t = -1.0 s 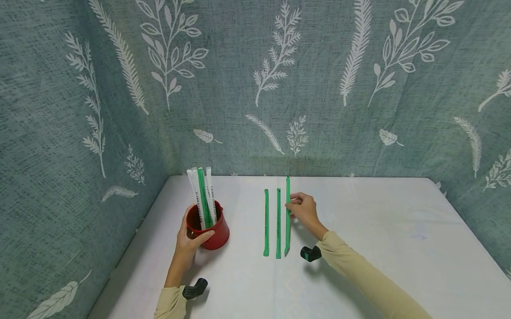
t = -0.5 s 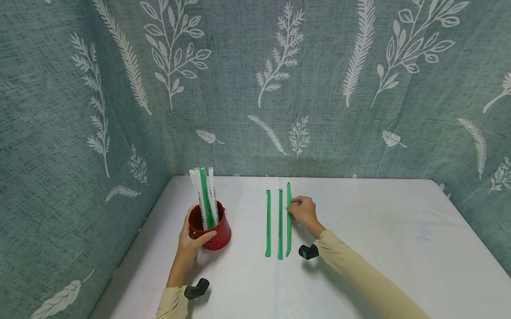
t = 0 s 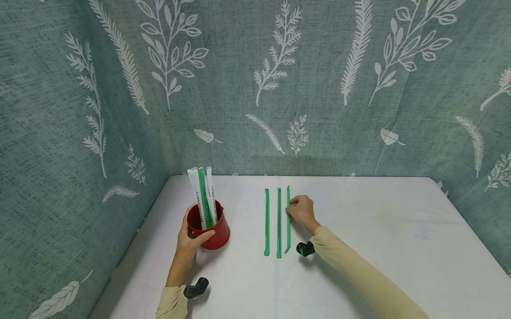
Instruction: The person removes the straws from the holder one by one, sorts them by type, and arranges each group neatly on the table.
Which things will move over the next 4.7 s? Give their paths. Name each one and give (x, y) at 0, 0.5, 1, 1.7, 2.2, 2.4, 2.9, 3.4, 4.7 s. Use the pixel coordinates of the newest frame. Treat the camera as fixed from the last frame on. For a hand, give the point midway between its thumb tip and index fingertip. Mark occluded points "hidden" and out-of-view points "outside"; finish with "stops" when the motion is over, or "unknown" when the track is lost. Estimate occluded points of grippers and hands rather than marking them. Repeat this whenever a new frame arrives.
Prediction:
right hand: (281, 206) (283, 207) (284, 204) (273, 195) (260, 191) (253, 191) (239, 191) (227, 191) (201, 192)

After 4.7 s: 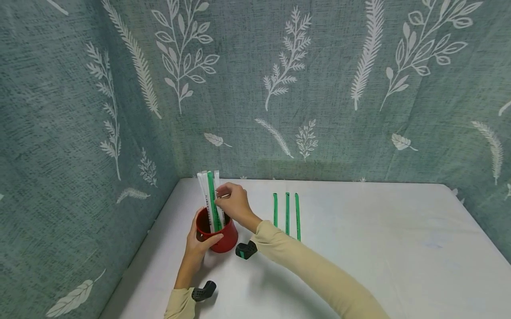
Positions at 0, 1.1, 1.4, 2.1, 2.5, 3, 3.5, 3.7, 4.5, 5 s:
green wrapped straw: (214, 206) (210, 205) (214, 200) (219, 191) (223, 183) (234, 177) (249, 177) (253, 178) (268, 182) (278, 184)
right hand: (210, 195) (203, 200) (207, 194) (215, 180) (219, 171) (231, 164) (244, 164) (249, 165) (263, 168) (273, 170)

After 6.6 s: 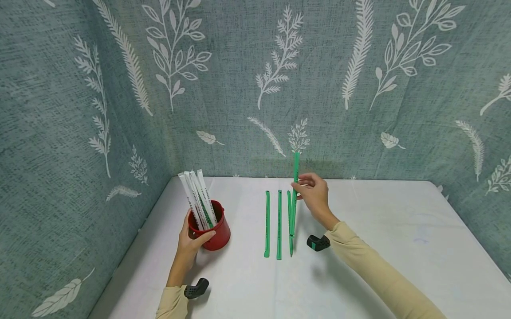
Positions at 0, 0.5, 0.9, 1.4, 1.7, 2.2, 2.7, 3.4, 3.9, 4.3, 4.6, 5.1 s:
green wrapped straw: (295, 195) (301, 203) (303, 209) (303, 215) (303, 218) (302, 221) stops
right hand: (288, 180) (293, 187) (296, 193) (295, 199) (295, 202) (293, 205) (292, 208) (293, 209) (290, 204) (281, 201) (273, 197) (263, 193)

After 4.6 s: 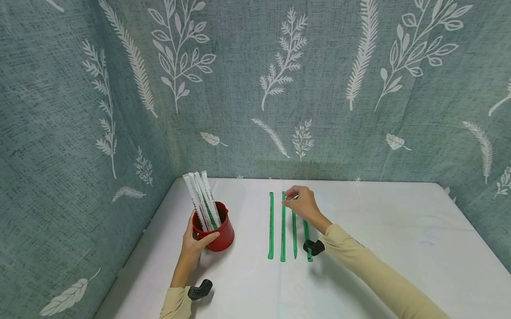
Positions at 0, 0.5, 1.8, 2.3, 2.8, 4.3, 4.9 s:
right hand: (277, 199) (267, 194) (225, 195) (206, 198) (198, 202) stops

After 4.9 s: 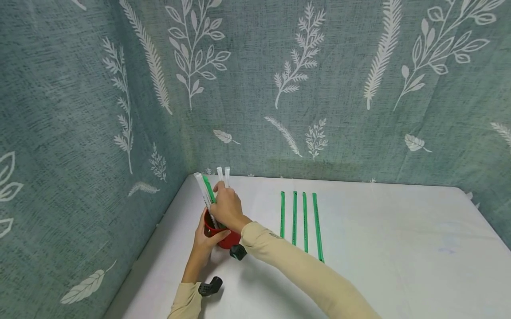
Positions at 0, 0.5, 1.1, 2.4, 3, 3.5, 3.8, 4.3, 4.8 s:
green wrapped straw: (215, 203) (219, 201) (231, 186) (280, 171) (297, 175) (309, 179) (314, 184) (322, 195) (327, 204)
right hand: (209, 197) (211, 197) (225, 177) (274, 158) (292, 159) (303, 161) (307, 167) (314, 176) (319, 185)

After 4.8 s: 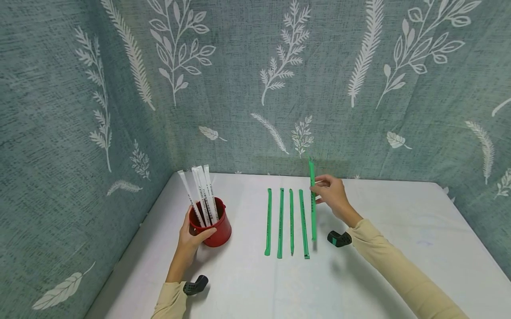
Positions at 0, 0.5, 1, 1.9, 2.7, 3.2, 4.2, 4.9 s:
green wrapped straw: (313, 200) (314, 210) (313, 215) (311, 221) stops
right hand: (305, 182) (305, 190) (304, 194) (303, 203) (303, 209) (305, 207) (281, 190) (260, 182)

